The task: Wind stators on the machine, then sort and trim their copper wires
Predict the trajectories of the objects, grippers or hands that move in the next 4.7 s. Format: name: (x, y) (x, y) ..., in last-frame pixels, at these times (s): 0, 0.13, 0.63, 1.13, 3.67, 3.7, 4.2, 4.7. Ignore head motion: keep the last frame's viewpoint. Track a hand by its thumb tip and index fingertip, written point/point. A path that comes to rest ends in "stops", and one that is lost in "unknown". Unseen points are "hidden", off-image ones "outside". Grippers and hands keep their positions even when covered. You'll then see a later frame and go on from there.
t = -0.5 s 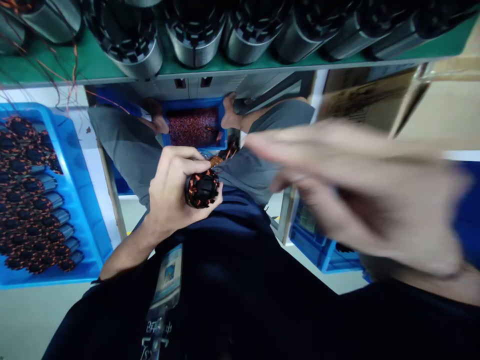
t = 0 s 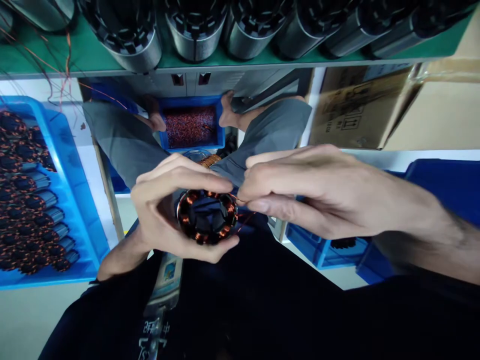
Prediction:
copper-wound stator: (208, 215) (212, 214) (228, 204) hidden (189, 149) (190, 151) (180, 140) (158, 140)
teal-handled wire cutters: hidden hidden hidden hidden (345, 126) (332, 129) (258, 134) (224, 176)
left hand: (242, 233)/(230, 185) (232, 212)/(231, 208) (245, 208)/(251, 191) unknown
right hand: (248, 209)/(249, 216) (251, 211)/(255, 223) (247, 207)/(260, 215) (271, 228)/(261, 227) (222, 151)/(232, 112) (210, 154)/(223, 124) (189, 135)/(194, 147) (219, 189)/(187, 162)

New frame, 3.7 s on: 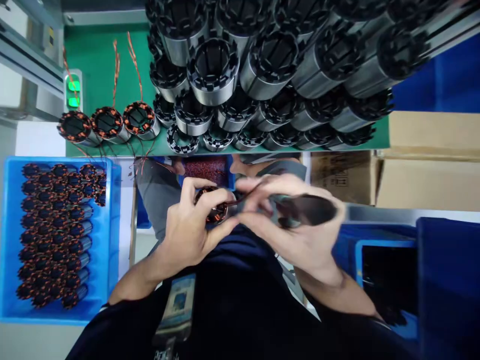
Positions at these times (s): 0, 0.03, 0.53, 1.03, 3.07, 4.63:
copper-wound stator: (215, 205) (215, 206) (208, 198) (195, 197) hidden (209, 212)
teal-handled wire cutters: (289, 210) (284, 210) (255, 203) (235, 223) (233, 212) (241, 224)
left hand: (238, 218)/(228, 194) (239, 217)/(228, 194) (207, 207)/(197, 206) (196, 207)/(189, 206) unknown
right hand: (235, 212)/(240, 197) (228, 213)/(236, 202) (216, 199)/(218, 205) (232, 233)/(211, 211) (214, 229)/(221, 221) (236, 226)/(217, 207)

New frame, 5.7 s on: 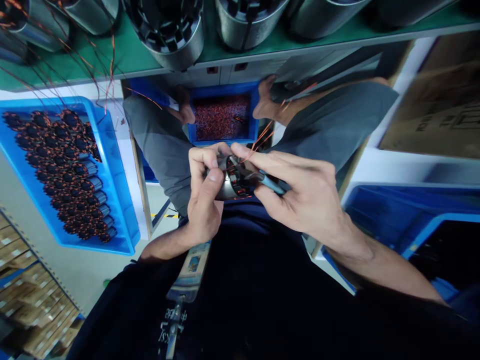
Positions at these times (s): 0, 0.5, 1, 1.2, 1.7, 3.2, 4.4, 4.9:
copper-wound stator: (234, 177) (224, 171) (214, 196) (188, 207) (95, 187) hidden hidden hidden
copper-wound stator: (10, 42) (10, 42) (10, 42) (10, 42) (10, 42) (14, 150) (181, 152) (193, 160)
teal-handled wire cutters: (264, 180) (257, 169) (259, 218) (230, 215) (237, 187) (243, 183) (258, 196) (249, 192)
left hand: (214, 167)/(216, 173) (210, 161)/(206, 164) (228, 235)/(183, 157) (207, 230)/(172, 188) (107, 190)/(91, 177) outside (183, 167)/(176, 157) (201, 185)/(189, 168)
right hand: (260, 180)/(230, 151) (245, 173)/(227, 153) (226, 208)/(230, 210) (208, 213)/(204, 214) (220, 197)/(221, 186) (227, 184)/(223, 187) (245, 197)/(230, 193) (241, 192)/(222, 189)

